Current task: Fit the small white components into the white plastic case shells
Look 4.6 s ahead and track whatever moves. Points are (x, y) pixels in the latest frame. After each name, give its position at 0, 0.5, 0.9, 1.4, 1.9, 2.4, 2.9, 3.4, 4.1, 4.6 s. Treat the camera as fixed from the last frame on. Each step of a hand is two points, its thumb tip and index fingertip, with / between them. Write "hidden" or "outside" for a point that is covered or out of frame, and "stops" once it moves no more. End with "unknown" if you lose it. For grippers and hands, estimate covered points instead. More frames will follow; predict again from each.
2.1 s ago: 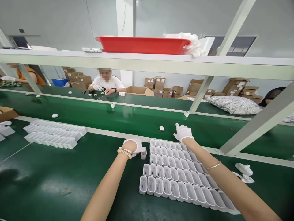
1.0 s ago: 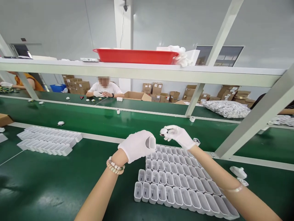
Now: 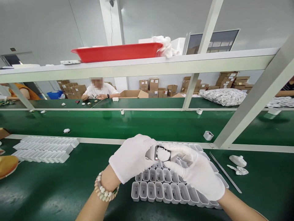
white plastic case shell: (151, 153) (152, 153) (152, 153) (151, 154) (155, 158) (172, 171) (176, 178) (189, 179) (186, 189) (186, 192)
small white and black component: (163, 154) (162, 154) (161, 154) (162, 154) (163, 159) (174, 172) (172, 176) (169, 170) (166, 181) (169, 185)
left hand: (155, 159)/(156, 151) (153, 159)/(156, 153) (155, 161)/(156, 151) (156, 161)/(156, 152) (154, 164)/(159, 153) (175, 185)/(174, 163) (172, 187)/(176, 170) (173, 194)/(176, 166) (168, 181)/(164, 174) (178, 220)/(168, 186)
right hand: (165, 162)/(162, 150) (163, 162)/(159, 150) (163, 163)/(157, 150) (163, 163)/(156, 150) (161, 172)/(158, 146) (180, 204)/(152, 145) (174, 201)/(150, 143) (166, 191)/(149, 147) (169, 170)/(163, 177) (167, 178)/(160, 179)

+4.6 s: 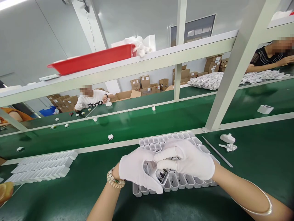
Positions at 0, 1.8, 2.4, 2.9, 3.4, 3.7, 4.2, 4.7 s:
white plastic case shell: (159, 176) (135, 133) (172, 127) stops
white plastic case shell: (137, 174) (137, 174) (128, 162) (136, 145) (147, 155) (146, 153) (146, 155) (148, 153)
small white and black component: (110, 136) (110, 136) (111, 143) hidden (151, 152) (153, 151) (148, 152) (149, 151)
left hand: (169, 203)/(162, 176) (131, 182)/(140, 177) (131, 163)/(130, 169) (142, 150)/(141, 148) (142, 156)/(154, 137) (144, 154)/(154, 138) (145, 156)/(155, 137) (149, 157)/(154, 138)
right hand: (156, 168)/(152, 171) (150, 131)/(151, 128) (137, 135)/(138, 133) (141, 136)/(143, 129) (159, 157)/(151, 143) (159, 155)/(152, 143) (155, 161)/(151, 144) (156, 163)/(149, 141)

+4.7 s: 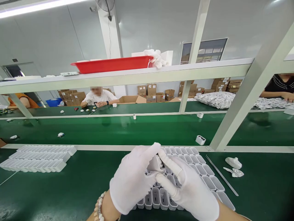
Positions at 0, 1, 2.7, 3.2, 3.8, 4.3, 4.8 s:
white plastic case shell: (155, 163) (164, 154) (203, 136) stops
white plastic case shell: (133, 200) (133, 200) (133, 200) (133, 197) (132, 198) (137, 147) (137, 148)
left hand: (152, 167)/(161, 149) (158, 162)/(158, 143) (130, 194)/(125, 187) (135, 202)/(126, 205) (134, 218)/(136, 194) (141, 147)/(138, 144) (143, 150)/(139, 146)
right hand: (159, 175)/(155, 150) (162, 153)/(160, 146) outside outside outside outside unknown

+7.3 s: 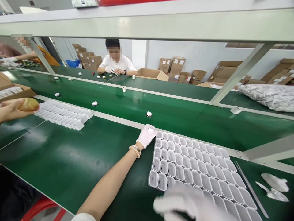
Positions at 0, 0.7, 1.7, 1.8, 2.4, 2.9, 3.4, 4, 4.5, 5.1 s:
small white and black component: (149, 114) (157, 117) (216, 173) (218, 173) (211, 172) (204, 168) (205, 167) (189, 159) (199, 170) (201, 169)
left hand: (157, 133)/(154, 130) (155, 135)/(154, 133) (184, 154)/(185, 153) (189, 154)/(185, 153) (189, 150)/(186, 151) (183, 149)/(182, 152) (186, 151)/(181, 155) (181, 147)/(178, 150) (200, 172)/(201, 165) (195, 173)/(205, 138)
right hand: (164, 214)/(156, 205) (154, 117)/(154, 116) (200, 177)/(199, 157) (200, 174)/(204, 157) (196, 177)/(200, 158) (193, 174)/(196, 155) (194, 178)/(209, 159) (185, 177)/(177, 158) (200, 186)/(192, 168) (183, 172)/(188, 145)

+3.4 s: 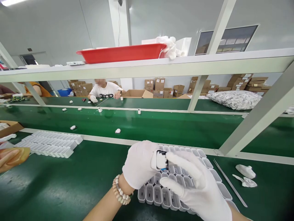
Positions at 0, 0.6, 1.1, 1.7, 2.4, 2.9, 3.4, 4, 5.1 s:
white plastic case shell: (157, 160) (157, 161) (161, 164) (167, 166) (160, 137) (227, 139) stops
small white and black component: (162, 161) (159, 160) (160, 164) (167, 166) hidden hidden hidden hidden hidden
white plastic case shell: (145, 147) (145, 147) (145, 147) (145, 147) (146, 147) (139, 141) (146, 142) (153, 154) (154, 154)
small white and black component: (118, 131) (118, 131) (118, 131) (118, 131) (118, 131) (136, 137) hidden (160, 153) (161, 150)
left hand: (159, 155)/(157, 159) (156, 153)/(155, 156) (168, 169)/(166, 162) (169, 173)/(170, 142) (142, 154)/(146, 154) (140, 144)/(140, 147) (147, 147)/(149, 133) (147, 155)/(163, 138) (152, 159)/(161, 139)
right hand: (165, 175)/(166, 155) (161, 179)/(153, 163) (166, 179)/(158, 166) (159, 174)/(160, 149) (165, 134)/(168, 134) (149, 136)/(149, 133) (157, 145)/(157, 135) (162, 163)/(156, 148) (159, 161)/(158, 152)

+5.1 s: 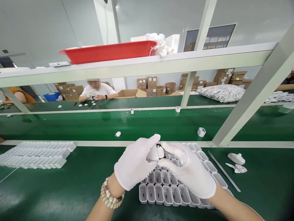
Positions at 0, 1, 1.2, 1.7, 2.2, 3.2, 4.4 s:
white plastic case shell: (153, 153) (157, 153) (161, 156) (169, 136) (172, 136) (180, 137) (180, 137)
small white and black component: (160, 152) hidden hidden (165, 136) hidden hidden hidden
white plastic case shell: (143, 155) (143, 155) (143, 155) (143, 155) (142, 154) (146, 149) (149, 152)
small white and black component: (118, 134) (118, 134) (118, 134) (118, 134) (118, 134) (157, 151) (155, 153)
left hand: (151, 159)/(159, 138) (162, 161)/(157, 136) (163, 163)/(158, 137) (136, 156)/(139, 151) (141, 163)/(141, 163) (145, 157)/(152, 139) (150, 159)/(156, 141)
right hand: (158, 161)/(156, 151) (156, 165)/(159, 144) (158, 163)/(160, 144) (167, 136)/(168, 137) (156, 135)/(157, 131) (159, 157)/(156, 145) (153, 161)/(153, 145)

